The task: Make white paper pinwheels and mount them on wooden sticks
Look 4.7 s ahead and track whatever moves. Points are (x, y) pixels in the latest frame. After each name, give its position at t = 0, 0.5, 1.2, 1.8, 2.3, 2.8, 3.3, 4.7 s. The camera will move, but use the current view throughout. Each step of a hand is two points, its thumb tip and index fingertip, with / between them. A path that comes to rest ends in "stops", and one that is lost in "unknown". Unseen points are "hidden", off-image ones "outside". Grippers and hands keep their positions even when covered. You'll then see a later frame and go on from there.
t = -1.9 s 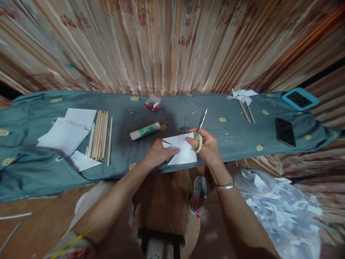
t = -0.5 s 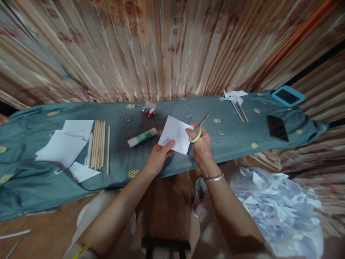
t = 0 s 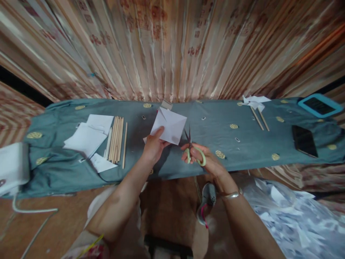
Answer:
green-handled scissors: (191, 146) (184, 156) (183, 156) (182, 156) stops
right hand: (189, 149)/(182, 150) (181, 163)/(178, 163) (178, 163)/(177, 162) (178, 164)/(178, 163) (177, 165)/(177, 162) (176, 164)/(177, 161) (176, 163)/(177, 161) (174, 162)/(178, 160)

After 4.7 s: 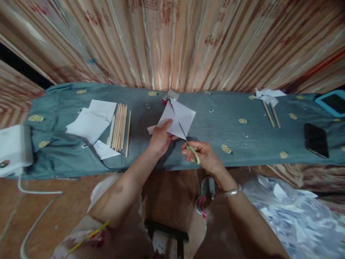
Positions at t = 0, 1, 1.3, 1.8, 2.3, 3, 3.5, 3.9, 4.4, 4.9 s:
white paper square: (176, 119) (170, 114) (186, 126) (192, 141) (193, 127) (183, 121) (177, 115) (180, 116) stops
green-handled scissors: (188, 145) (198, 151) (219, 134) (218, 135) (216, 132) (204, 137) (185, 151) stops
left hand: (175, 120)/(174, 121) (168, 115)/(167, 114) (181, 125)/(181, 124) (192, 137)/(190, 137) (191, 129)/(194, 128) (184, 127)/(179, 125) (177, 121)/(175, 117) (179, 122)/(177, 120) stops
right hand: (180, 153)/(183, 152) (195, 159)/(194, 160) (208, 137)/(207, 138) (205, 143)/(208, 138) (203, 134)/(207, 131) (191, 140)/(193, 139) (179, 155)/(177, 158) stops

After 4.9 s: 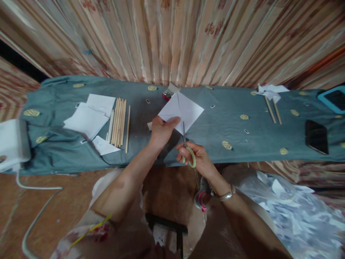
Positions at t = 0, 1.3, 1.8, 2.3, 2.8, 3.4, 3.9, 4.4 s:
white paper square: (181, 112) (182, 113) (181, 113) (180, 113) (172, 110) (186, 133) (183, 132) (183, 132)
green-handled scissors: (185, 145) (187, 144) (187, 143) (187, 144) (191, 149) (212, 131) (212, 130) (217, 130)
white and green glue stick: (150, 125) (150, 125) (150, 125) (150, 125) hidden hidden (164, 120) (177, 115)
white glue stick cap: (151, 126) (151, 126) (151, 126) (151, 126) (151, 126) (151, 126) (152, 125) (166, 128)
left hand: (180, 119)/(178, 116) (180, 120)/(177, 119) (181, 120)/(176, 120) (180, 120)/(177, 119) (174, 115)/(170, 111) (184, 136)/(180, 121) (158, 127)/(158, 119) (172, 124)/(171, 127)
right hand: (179, 149)/(177, 152) (178, 149)/(180, 151) (178, 150)/(180, 151) (177, 150)/(180, 151) (186, 160)/(189, 152) (212, 138)/(220, 129) (214, 133)/(216, 130) (191, 132)/(189, 128)

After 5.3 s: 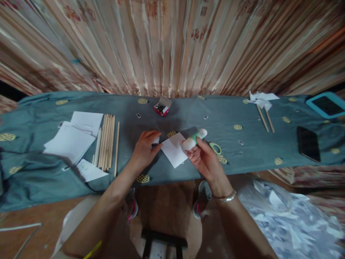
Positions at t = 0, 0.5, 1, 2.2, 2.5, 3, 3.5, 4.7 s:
white and green glue stick: (195, 139) (198, 136) (189, 137) (182, 142) (186, 141) (184, 137) (179, 139) (179, 139)
left hand: (160, 142)/(162, 134) (182, 171)/(183, 154) (183, 174)/(184, 156) (182, 174)/(184, 159) stops
right hand: (197, 137)/(190, 141) (185, 143)/(191, 143) (180, 145)/(188, 142) (176, 152)/(183, 146) (179, 151)/(186, 144) (177, 147)/(184, 140) (173, 149)/(179, 143) (174, 149)/(179, 143)

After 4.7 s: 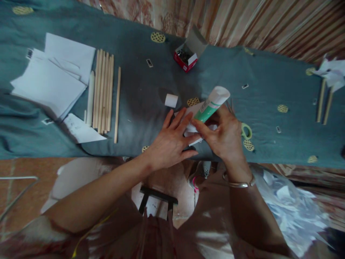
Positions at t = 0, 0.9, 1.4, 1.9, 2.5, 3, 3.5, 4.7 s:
white paper square: (194, 124) (201, 124) (205, 130) (205, 130) (205, 130) (205, 130) (205, 130) (203, 124)
white and green glue stick: (210, 106) (248, 103) (240, 112) (237, 115) (233, 120) (228, 124) (205, 123) (165, 101)
white glue stick cap: (171, 101) (171, 101) (171, 101) (191, 116) (193, 121) (192, 124) (180, 128) (146, 108)
left hand: (195, 153)/(202, 135) (196, 154)/(202, 135) (169, 106)/(177, 91) (194, 126)/(196, 111) (193, 129)/(196, 116) (194, 132)/(196, 121) (188, 133)/(190, 121) (190, 137)/(191, 135)
right hand: (194, 121)/(201, 113) (228, 106)/(229, 108) (244, 109)/(235, 112) (242, 116)/(235, 116) (237, 121)/(227, 123) (229, 126)/(221, 125) (204, 127)/(200, 129) (212, 146)/(207, 134)

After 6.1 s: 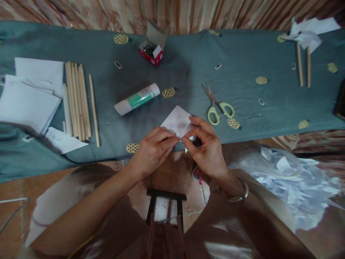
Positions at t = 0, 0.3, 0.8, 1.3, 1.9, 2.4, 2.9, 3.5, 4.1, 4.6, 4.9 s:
white paper square: (178, 124) (178, 124) (179, 124) (179, 124) (179, 125) (173, 122) (171, 123) (178, 126) stops
left hand: (176, 145)/(182, 143) (176, 144)/(182, 141) (177, 144)/(182, 141) (177, 145)/(181, 142) (172, 140)/(175, 137) (175, 146)/(176, 139) (172, 144)/(174, 142) (173, 151)/(179, 144) stops
right hand: (184, 138)/(185, 139) (185, 138)/(185, 139) (185, 139)/(179, 133) (187, 144)/(176, 133) (199, 134)/(196, 117) (189, 142)/(187, 128) (185, 146)/(183, 133) (183, 142)/(180, 143) (183, 141)/(180, 139) (183, 142)/(177, 137) (182, 142)/(177, 138)

